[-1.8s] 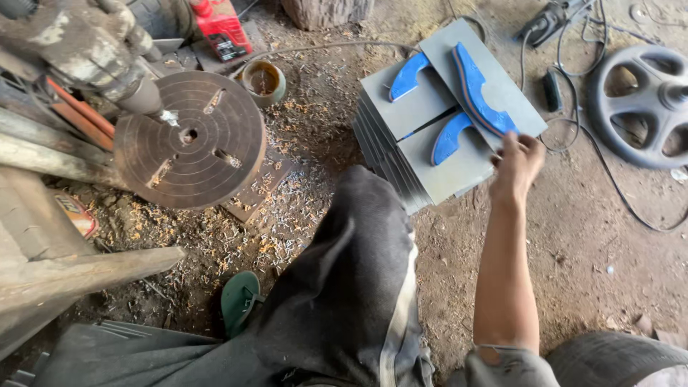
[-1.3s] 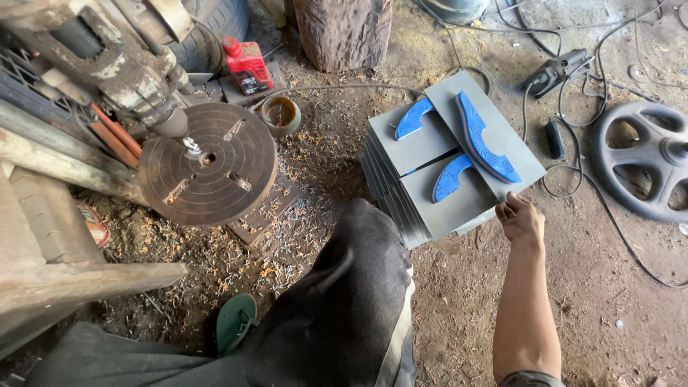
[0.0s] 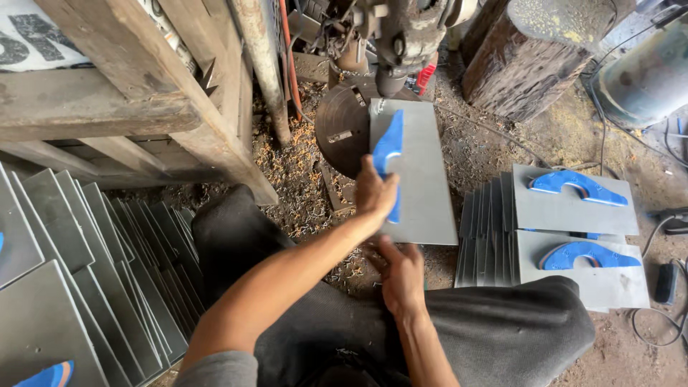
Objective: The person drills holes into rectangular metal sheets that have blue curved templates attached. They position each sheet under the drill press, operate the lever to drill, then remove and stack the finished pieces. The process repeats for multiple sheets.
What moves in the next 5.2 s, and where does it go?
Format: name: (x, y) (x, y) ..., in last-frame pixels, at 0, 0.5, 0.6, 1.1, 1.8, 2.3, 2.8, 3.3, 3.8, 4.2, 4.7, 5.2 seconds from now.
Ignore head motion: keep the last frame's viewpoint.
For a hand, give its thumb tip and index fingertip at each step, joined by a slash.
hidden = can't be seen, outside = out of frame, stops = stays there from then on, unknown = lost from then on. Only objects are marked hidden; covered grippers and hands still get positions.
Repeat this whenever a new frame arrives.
metal sheet with blue curved handle: (411, 172) (360, 173) (359, 173) (364, 168) (364, 164) (364, 163) (363, 164) (360, 165) (370, 145) (371, 138) stops
blue drill press lever: hidden hidden hidden outside (494, 62) (501, 89) (474, 75) (463, 64) (513, 81) (514, 85) (499, 88) (471, 76)
left hand: (395, 172)/(376, 156) (334, 167)/(323, 161) (329, 162)/(319, 159) (336, 160)/(316, 145) (335, 159)/(327, 150) (334, 161)/(330, 157) (327, 153)/(312, 151) (328, 169)/(318, 159) (333, 143)/(317, 139) (337, 141)/(317, 137) (340, 139)/(318, 135) (331, 201)/(344, 158)
right hand: (383, 241)/(382, 229) outside outside outside (494, 79)/(507, 46) (484, 83)/(496, 49) (480, 98)/(485, 68) (471, 100)/(476, 62) (503, 75)/(506, 54) (504, 81)/(510, 58) (496, 88)/(497, 63) (476, 104)/(479, 77)

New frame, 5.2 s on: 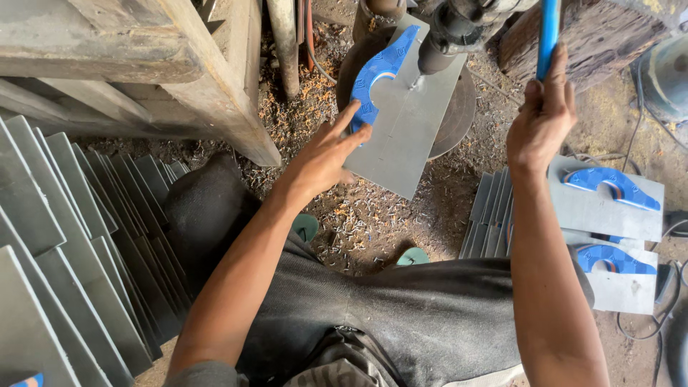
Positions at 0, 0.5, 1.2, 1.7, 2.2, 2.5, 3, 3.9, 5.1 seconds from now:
metal sheet with blue curved handle: (403, 106) (406, 98) (415, 70) (417, 67) (415, 67) (419, 66) (422, 55) (423, 49) (429, 56)
blue drill press lever: (548, 45) (632, 72) (629, 63) (621, 69) (558, 46) (540, 48) (609, 66) (590, 69) outside
left hand: (350, 181)/(372, 132) (356, 167)/(375, 117) (375, 129)/(385, 84) (377, 123)/(387, 83) (377, 125)/(388, 82) (381, 125)/(390, 83) (390, 114)/(395, 69) (392, 107)/(396, 67) (393, 114)/(397, 75)
right hand: (543, 82)/(560, 49) (622, 77)/(636, 37) (618, 72)/(632, 36) (613, 76)/(626, 38) (555, 89)/(571, 55) (528, 89)/(551, 48) (607, 79)/(626, 44) (594, 87)/(602, 51) (648, 29)/outside

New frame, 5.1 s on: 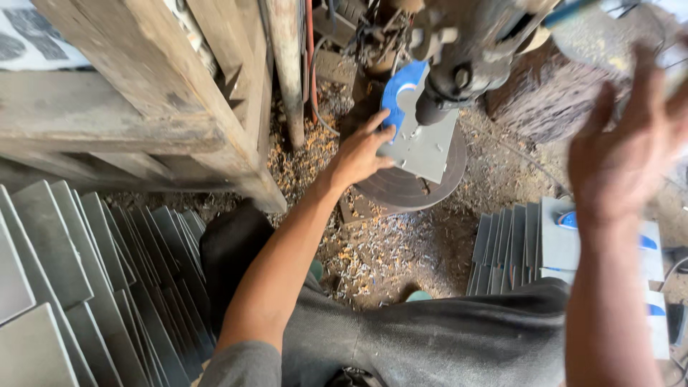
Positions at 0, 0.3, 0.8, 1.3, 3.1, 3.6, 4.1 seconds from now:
metal sheet with blue curved handle: (421, 116) (434, 140) (483, 228) outside outside hidden hidden
left hand: (391, 166)/(394, 132) (407, 187)/(400, 174) (427, 256)/(413, 225) outside/(224, 359) outside unknown
right hand: (603, 100)/(626, 71) (450, 178)/(454, 181) (506, 286)/(506, 290) unknown

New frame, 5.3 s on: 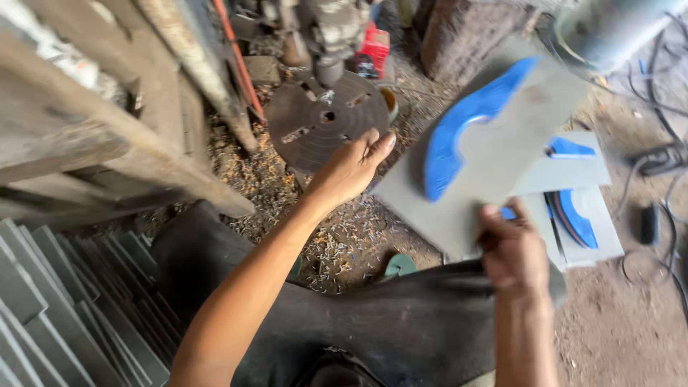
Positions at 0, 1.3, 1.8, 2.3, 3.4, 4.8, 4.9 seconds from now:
metal sheet with blue curved handle: (482, 148) (316, 170) (293, 166) (261, 119) (312, 164) (320, 162) (320, 163)
blue drill press lever: hidden hidden outside outside (449, 2) (444, 61) (442, 62)
left hand: (390, 141)/(373, 131) (286, 163)/(275, 161) (262, 166)/(251, 168) (222, 165)/(208, 166) (279, 165)/(273, 168) (289, 163)/(279, 164) (289, 163)/(279, 165)

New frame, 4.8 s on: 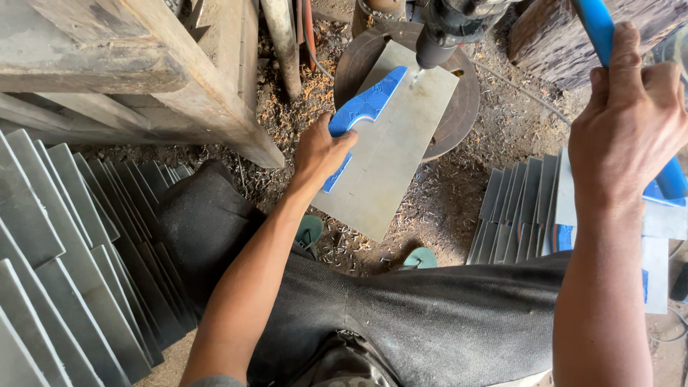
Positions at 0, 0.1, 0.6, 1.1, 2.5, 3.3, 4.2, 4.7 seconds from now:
metal sheet with blue curved handle: (385, 140) (385, 140) (386, 139) (382, 139) (403, 107) (403, 105) (418, 89) (423, 78)
blue drill press lever: (618, 65) (614, 65) (600, 64) (550, 56) (623, 66) (550, 49) (641, 50) (637, 50)
left hand: (353, 134)/(338, 130) (353, 134)/(338, 131) (354, 132)/(340, 131) (337, 151)/(330, 147) (358, 108)/(345, 105) (351, 131)/(327, 113) (368, 155)/(372, 110) (373, 142)/(379, 96)
right hand: (608, 84)/(633, 38) (608, 82)/(632, 39) (589, 76)/(612, 43) (542, 81)/(565, 49) (615, 74)/(634, 34) (543, 79)/(567, 50) (634, 61)/(657, 31) (631, 61)/(653, 33)

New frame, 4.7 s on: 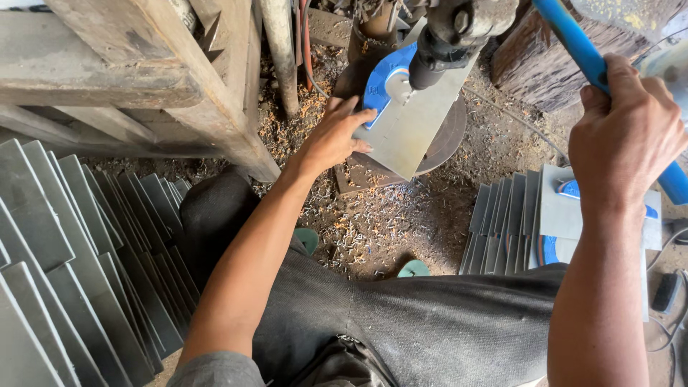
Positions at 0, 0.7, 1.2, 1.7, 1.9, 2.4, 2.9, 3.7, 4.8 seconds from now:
metal sheet with blue curved handle: (415, 99) (418, 90) (417, 93) (415, 92) (415, 91) (421, 82) (423, 77) (423, 80) (431, 96)
blue drill press lever: (600, 77) (594, 84) (587, 88) (533, 73) (521, 68) (577, 86) (569, 86) (539, 77) hidden
left hand: (369, 157)/(374, 114) (376, 147)/(377, 102) (377, 145)/(377, 100) (376, 145)/(377, 101) (378, 144)/(379, 100) (385, 134)/(384, 90) (391, 127)/(388, 81) (389, 127)/(388, 82) (403, 149)/(398, 123)
right hand: (595, 87)/(612, 64) (586, 97)/(599, 72) (583, 102)/(600, 73) (528, 106)/(543, 82) (514, 100)/(525, 76) (572, 103)/(585, 78) (567, 105)/(578, 79) (535, 107)/(542, 90) (453, 138)/(458, 142)

